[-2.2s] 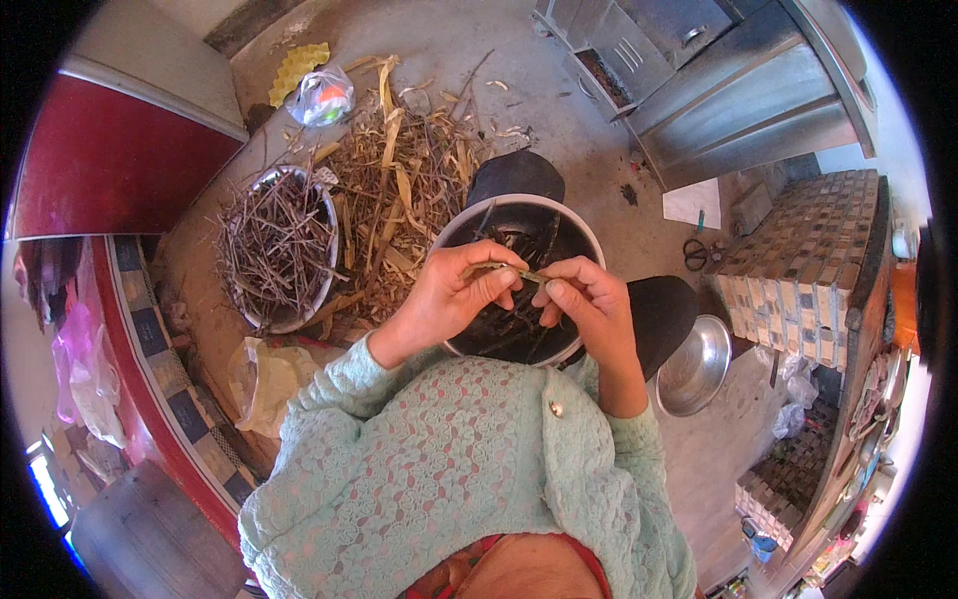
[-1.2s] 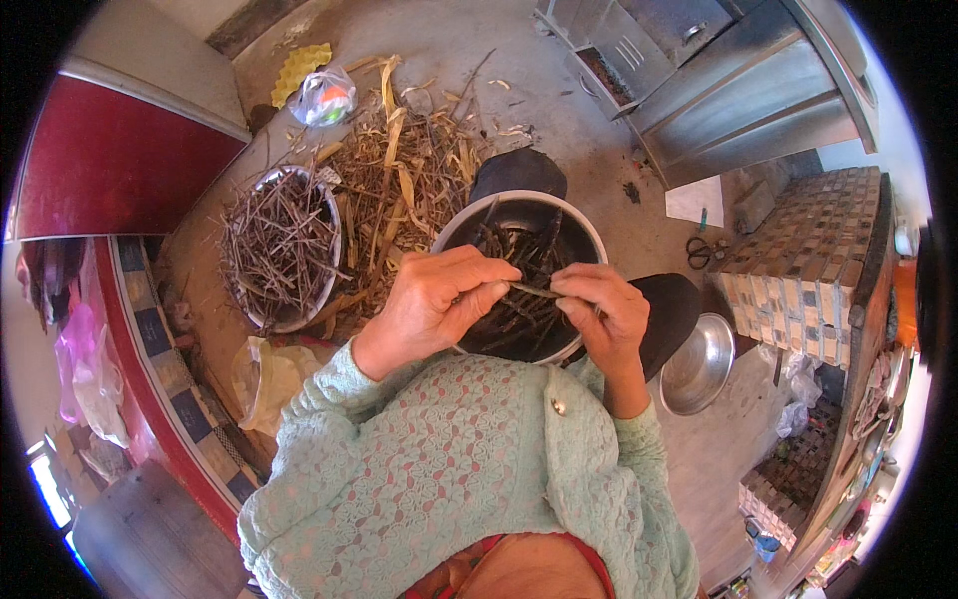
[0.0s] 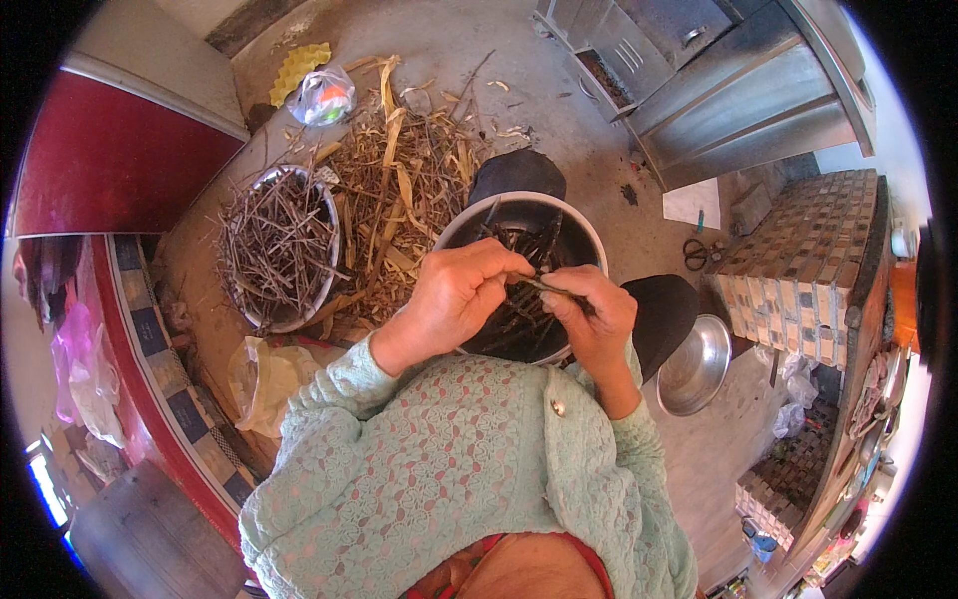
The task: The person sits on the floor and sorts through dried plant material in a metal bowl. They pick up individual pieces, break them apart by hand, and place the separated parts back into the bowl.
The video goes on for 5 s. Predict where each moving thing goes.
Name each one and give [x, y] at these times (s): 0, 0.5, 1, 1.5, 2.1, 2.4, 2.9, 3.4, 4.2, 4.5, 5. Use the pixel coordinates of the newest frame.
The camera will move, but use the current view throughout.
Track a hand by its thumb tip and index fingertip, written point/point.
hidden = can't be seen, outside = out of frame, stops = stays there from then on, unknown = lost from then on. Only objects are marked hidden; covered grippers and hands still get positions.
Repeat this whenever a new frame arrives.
dried bean pod: [542, 285] [546, 284] [465, 214] hidden hidden hidden hidden hidden hidden hidden hidden
dried bean pod: hidden hidden [550, 235] [538, 250] [572, 264] [565, 260] [549, 270] [537, 272] stops
dark dried bean pod: hidden hidden hidden hidden [556, 262] [547, 259] [545, 248] [545, 257] [537, 259] stops
left hand: [502, 276]/[522, 268] [509, 282]/[513, 267] [422, 224]/[418, 213] [382, 204]/[368, 175] [521, 298]/[528, 258] [533, 298]/[526, 259] [531, 301]/[525, 277] [527, 299]/[517, 286] [528, 307]/[509, 298] [531, 303]/[510, 295] [530, 292]/[514, 286]
right hand: [545, 295]/[552, 277] [562, 291]/[571, 270] [545, 258]/[560, 233] [531, 268]/[544, 259] [567, 269]/[566, 266] [564, 262]/[561, 270] [552, 265]/[544, 272] [535, 279]/[542, 283] [535, 281]/[534, 286] [545, 266]/[539, 268] [535, 272]/[534, 273]

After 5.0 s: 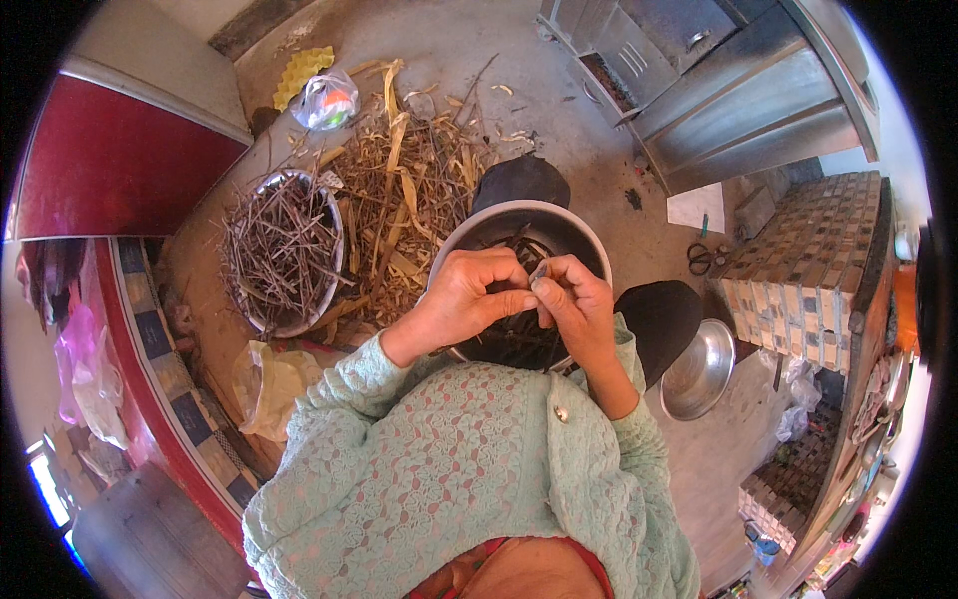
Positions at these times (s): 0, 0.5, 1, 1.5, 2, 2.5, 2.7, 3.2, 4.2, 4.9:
metal bowl of dark bean pods: [519, 286] [519, 286] [519, 286] [519, 286] [519, 286] [519, 286] [519, 286] [521, 289] [544, 290] [529, 264]
dried bean pod: [534, 285] [535, 289] [547, 268] [546, 275] [554, 271] [579, 289] [643, 284] [630, 283] [642, 218] [599, 174]
dark dried bean pod: [537, 267] [534, 267] [530, 266] [520, 252] [521, 244] [492, 252] [449, 202] [432, 234] [460, 220] [424, 225]
left hand: [534, 300]/[518, 294] [531, 310]/[521, 302] [529, 297]/[530, 303] [517, 263]/[524, 279] [517, 266]/[524, 284] [486, 253]/[501, 267] [465, 251]/[480, 253] [462, 255]/[434, 249] [490, 250]/[475, 241] [458, 238]/[456, 222]
right hand: [539, 280]/[537, 281] [540, 284]/[538, 287] [565, 253]/[555, 256] [563, 272]/[581, 254] [554, 277]/[557, 241] [628, 277]/[596, 274] [684, 273]/[650, 268] [657, 269]/[635, 275] [658, 196]/[645, 205] [611, 158]/[595, 165]

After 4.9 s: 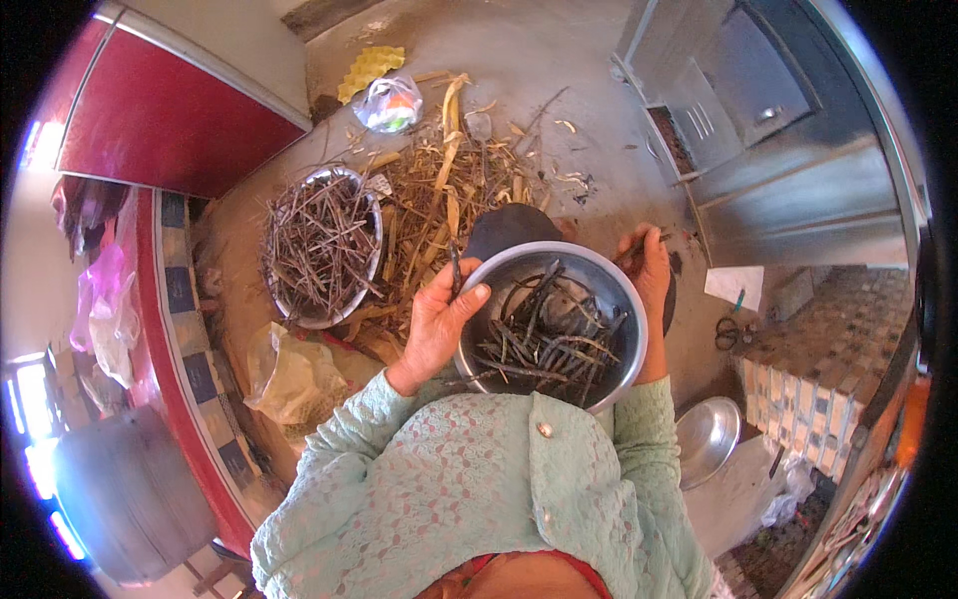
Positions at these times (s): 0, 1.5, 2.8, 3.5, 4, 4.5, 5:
metal bowl of dark bean pods: [549, 328] [559, 348] stops
dried bean pod: [641, 246] [586, 336] [601, 348] [586, 345] [581, 343] stops
dark dried bean pod: [455, 270] [524, 289] [553, 320] [560, 318] [571, 326] [561, 325] [562, 329]
left hand: [485, 290]/[486, 273] [550, 327]/[553, 331] [572, 368]/[577, 351] [569, 366]/[571, 351] [570, 363]/[565, 354] [566, 362]/[565, 364] [565, 367]/[559, 361]
right hand: [657, 232]/[639, 235] [634, 321]/[602, 326] [609, 355]/[569, 316] [601, 334]/[601, 326] [588, 338]/[590, 329] [586, 336]/[586, 326] [568, 353]/[581, 352]

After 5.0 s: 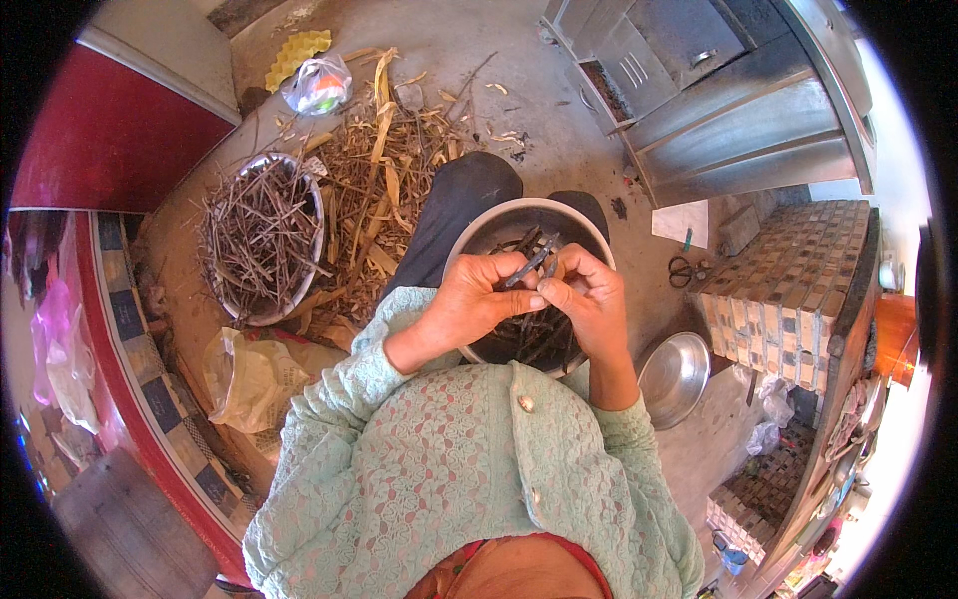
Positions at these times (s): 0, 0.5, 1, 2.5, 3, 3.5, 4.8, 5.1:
dried bean pod: [546, 276] [546, 276] [542, 277] [540, 277] [539, 288] [535, 283] [544, 297] [552, 297]
dark dried bean pod: [530, 264] [531, 268] [527, 262] [530, 268] [521, 253] [520, 255] [507, 234] [494, 229]
left hand: [540, 302]/[532, 297] [540, 305]/[534, 303] [539, 297]/[535, 297] [528, 301]/[532, 293] [531, 285]/[530, 283] [530, 283]/[529, 278] [520, 261]/[516, 264] [514, 255]/[517, 247]
right hand: [542, 285]/[555, 284] [542, 287]/[547, 286] [542, 282]/[547, 288] [531, 287]/[542, 296] [542, 287]/[552, 295] [528, 294]/[538, 292] [551, 290]/[566, 292] [564, 287]/[580, 293]

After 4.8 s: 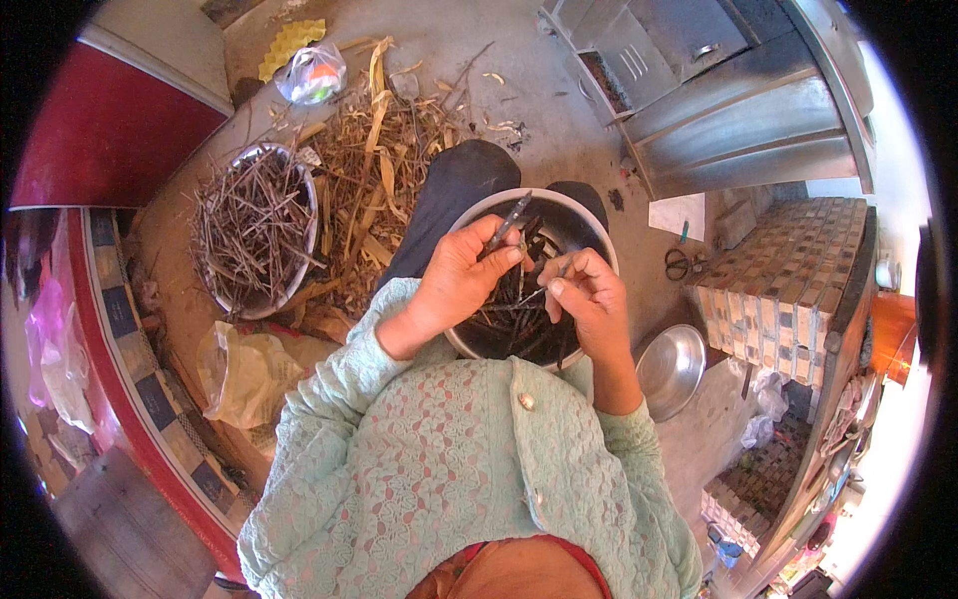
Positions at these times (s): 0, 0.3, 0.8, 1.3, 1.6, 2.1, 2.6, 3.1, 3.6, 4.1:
dried bean pod: [545, 289] [554, 290] [561, 285] [547, 290] [555, 288] [566, 283] [533, 270] [519, 290] [517, 290] [535, 277]
dark dried bean pod: [507, 225] [496, 219] [499, 221] [504, 224] [503, 228] [519, 239] [520, 247] [520, 245] [521, 247] [527, 257]
left hand: [521, 252]/[517, 255] [516, 245]/[519, 238] [511, 247]/[515, 244] [513, 250]/[524, 245] [511, 250]/[524, 247] [524, 259]/[534, 266] [527, 264]/[541, 276] [521, 259]/[533, 286] [529, 262]/[538, 281] [528, 279]/[539, 284]
right hand: [553, 282]/[567, 284] [566, 279]/[582, 286] [564, 287]/[571, 272] [558, 287]/[544, 260] [569, 281]/[558, 250] [578, 281]/[566, 261] [562, 265]/[547, 255] [547, 271]/[545, 270] [548, 265]/[544, 274] [551, 263]/[545, 265]

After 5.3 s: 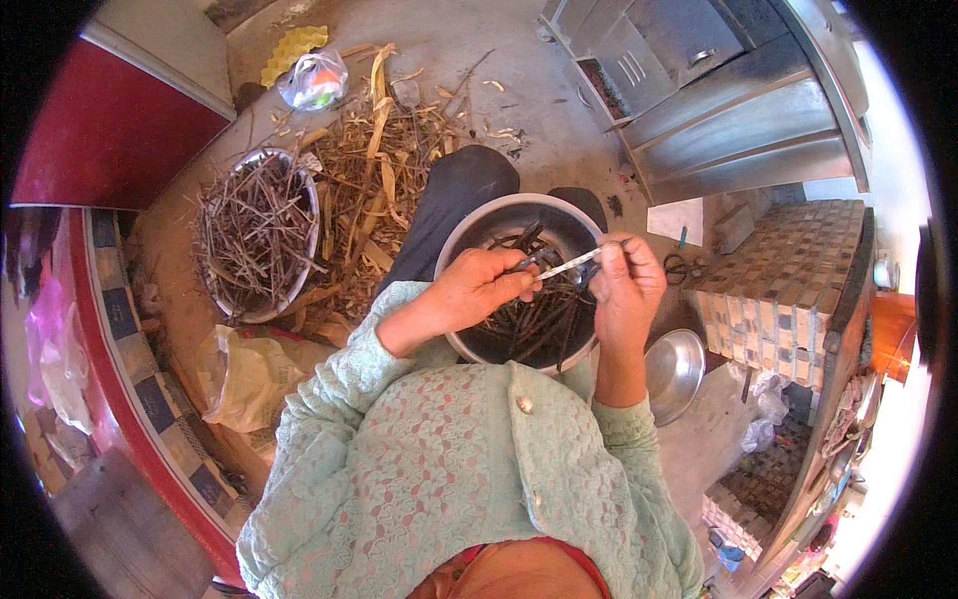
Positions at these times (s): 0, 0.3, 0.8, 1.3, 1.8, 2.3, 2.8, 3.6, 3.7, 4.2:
dried bean pod: [569, 265] [587, 273] [545, 292] [573, 276] hidden hidden hidden hidden hidden hidden
dark dried bean pod: [522, 264] [522, 255] [517, 249] [518, 249] [520, 235] [533, 261] [528, 306] [541, 280] stops
left hand: [529, 280]/[534, 286] [532, 280]/[536, 284] [531, 282]/[538, 273] [525, 278]/[537, 277] [517, 260]/[531, 251] [528, 271]/[523, 271] [535, 290]/[541, 301] [532, 286]/[538, 278] [529, 283]/[533, 278] [522, 287]/[531, 285]
right hand: [609, 245]/[603, 246] [634, 241]/[617, 240] [581, 256]/[566, 253] [625, 251]/[610, 243] [570, 209]/[570, 191] [535, 253]/[544, 260] [546, 275]/[548, 282] [539, 292]/[551, 284] [533, 291]/[548, 283] [542, 293]/[550, 284]

